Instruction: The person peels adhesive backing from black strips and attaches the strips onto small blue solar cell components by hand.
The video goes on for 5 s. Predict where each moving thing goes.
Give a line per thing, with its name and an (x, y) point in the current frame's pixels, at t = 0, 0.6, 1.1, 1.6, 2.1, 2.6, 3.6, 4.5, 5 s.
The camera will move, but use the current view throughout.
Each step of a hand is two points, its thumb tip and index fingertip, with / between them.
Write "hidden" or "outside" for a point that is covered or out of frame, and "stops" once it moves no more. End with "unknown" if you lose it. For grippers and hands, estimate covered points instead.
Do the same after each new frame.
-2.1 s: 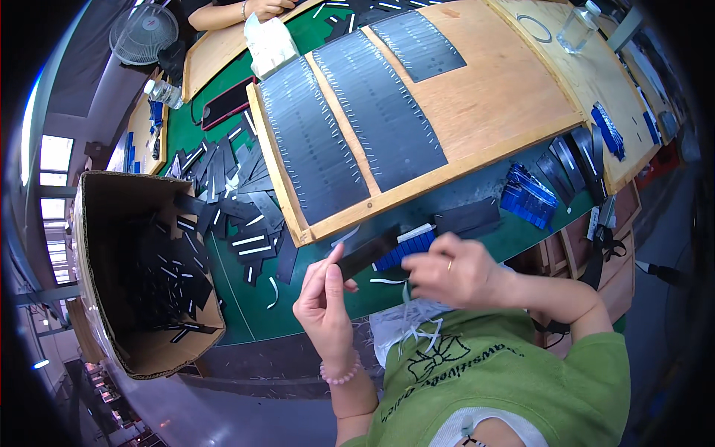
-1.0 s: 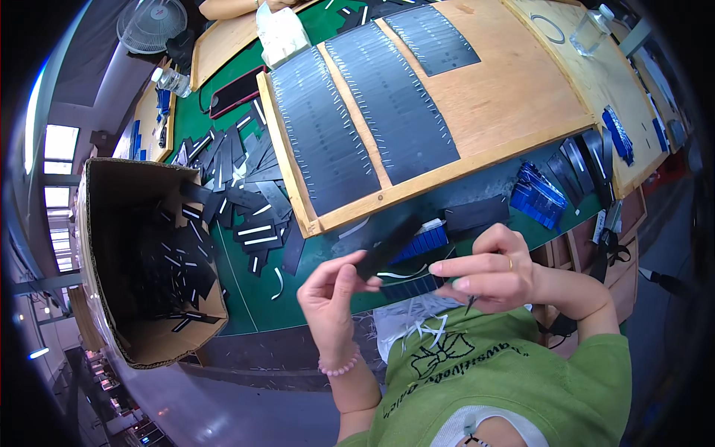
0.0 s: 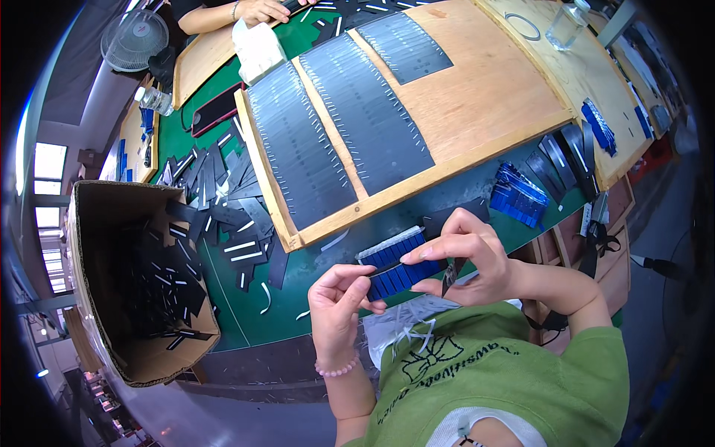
black adhesive strip: (393, 265) (397, 261) (379, 252) (389, 274) (447, 229) (452, 218) stops
blue solar cell piece: (403, 277) (397, 273) (384, 263) (395, 274) hidden hidden hidden hidden hidden
black adhesive strip: hidden hidden hidden hidden (272, 259) (319, 294) (341, 248) (393, 265) (394, 266)
small metal snips: (449, 276) (445, 293) (434, 271) (468, 259) (474, 230) hidden hidden (448, 277) (452, 277)
left hand: (364, 277)/(369, 268) (371, 280)/(366, 273) (370, 283)/(354, 269) (369, 275)/(347, 271) (281, 258)/(265, 251) (298, 299)/(279, 279) (316, 279)/(311, 263) (361, 275)/(370, 267) (366, 278)/(370, 269)
right hand: (420, 286)/(426, 253) (422, 278)/(418, 269) (431, 267)/(421, 254) (428, 279)/(428, 256) (465, 241)/(459, 211) (430, 264)/(428, 250) (423, 276)/(421, 286) (423, 284)/(429, 261) (422, 286)/(426, 259)

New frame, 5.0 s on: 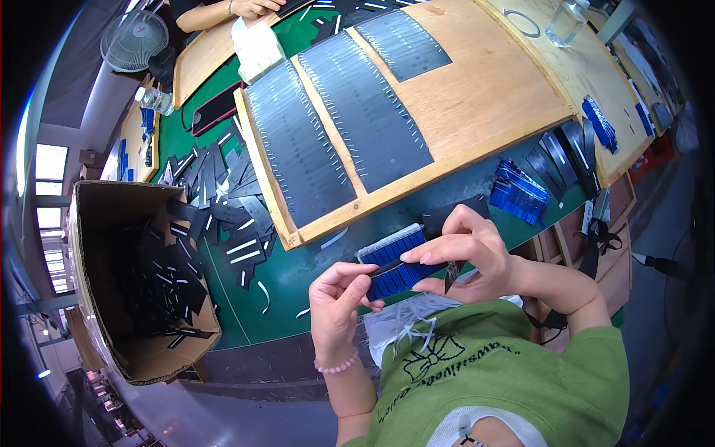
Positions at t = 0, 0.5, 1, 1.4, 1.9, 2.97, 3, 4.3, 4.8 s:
black adhesive strip: (393, 264) (398, 258) (381, 248) (383, 267) (467, 241) (453, 213) stops
blue solar cell piece: (402, 278) (397, 272) (383, 259) (386, 269) hidden hidden hidden hidden hidden
black adhesive strip: hidden hidden hidden hidden hidden (358, 246) (358, 246) (390, 253) (394, 256)
small metal snips: (451, 275) (448, 300) (432, 272) (459, 235) (502, 258) hidden hidden hidden (457, 270)
left hand: (365, 276)/(369, 267) (374, 280)/(367, 271) (370, 280)/(355, 263) (370, 270)/(344, 264) (269, 260)/(251, 245) (317, 258)/(321, 241) (318, 258)/(321, 241) (341, 262)/(363, 255) (362, 266)/(372, 257)
right hand: (422, 284)/(424, 256) (427, 277)/(427, 277) (431, 266)/(423, 256) (420, 256)/(419, 241) (459, 284)/(456, 244) (414, 290)/(413, 279) (413, 280)/(412, 269) unknown

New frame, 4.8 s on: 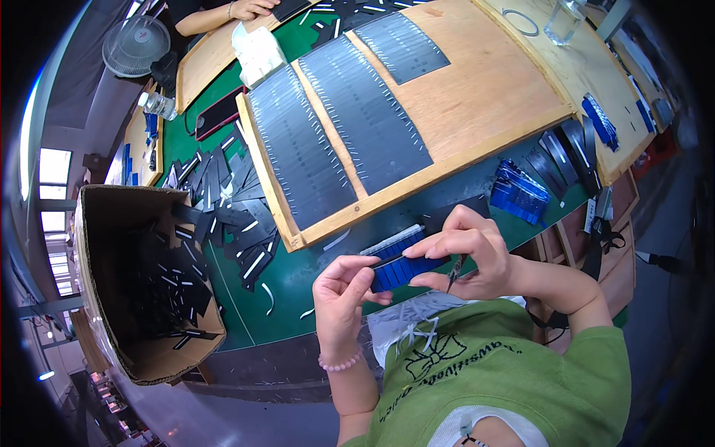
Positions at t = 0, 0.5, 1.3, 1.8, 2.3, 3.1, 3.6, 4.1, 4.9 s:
black adhesive strip: (395, 257) (398, 257) (395, 245) (393, 253) (457, 304) (454, 214) stops
blue solar cell piece: (406, 270) (406, 270) (402, 253) (397, 259) (464, 310) hidden hidden hidden hidden
black adhesive strip: hidden hidden hidden hidden hidden (370, 273) (358, 250) (376, 256) (390, 260)
blue solar cell piece: hidden hidden hidden hidden hidden hidden hidden (385, 282) (399, 273)
small metal snips: (457, 270) (459, 270) (458, 241) (456, 225) (482, 293) hidden hidden (441, 293) (449, 272)
right hand: (417, 282)/(435, 249) (420, 281)/(433, 247) (426, 280)/(416, 281) (417, 244)/(423, 225) (448, 325)/(439, 286) (417, 276)/(412, 267) (416, 270)/(408, 258) (415, 282)/(425, 273) (410, 287)/(424, 254)

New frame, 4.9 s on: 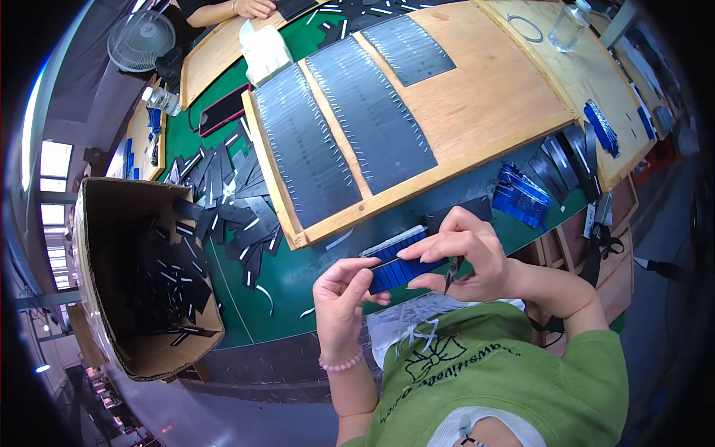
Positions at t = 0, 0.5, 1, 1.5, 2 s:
black adhesive strip: (393, 259) (398, 259) (398, 245) (432, 239) (485, 296)
blue solar cell piece: (402, 273) (406, 270) (405, 254) (436, 245) (486, 303)
left hand: (367, 269)/(374, 259) (372, 272)/(375, 262) (376, 271)/(369, 260) (403, 268)/(394, 253) (451, 285)/(459, 278)
right hand: (414, 286)/(429, 254) (419, 287)/(436, 255) (425, 287)/(417, 286) (457, 221)/(463, 210) (468, 332)/(466, 283)

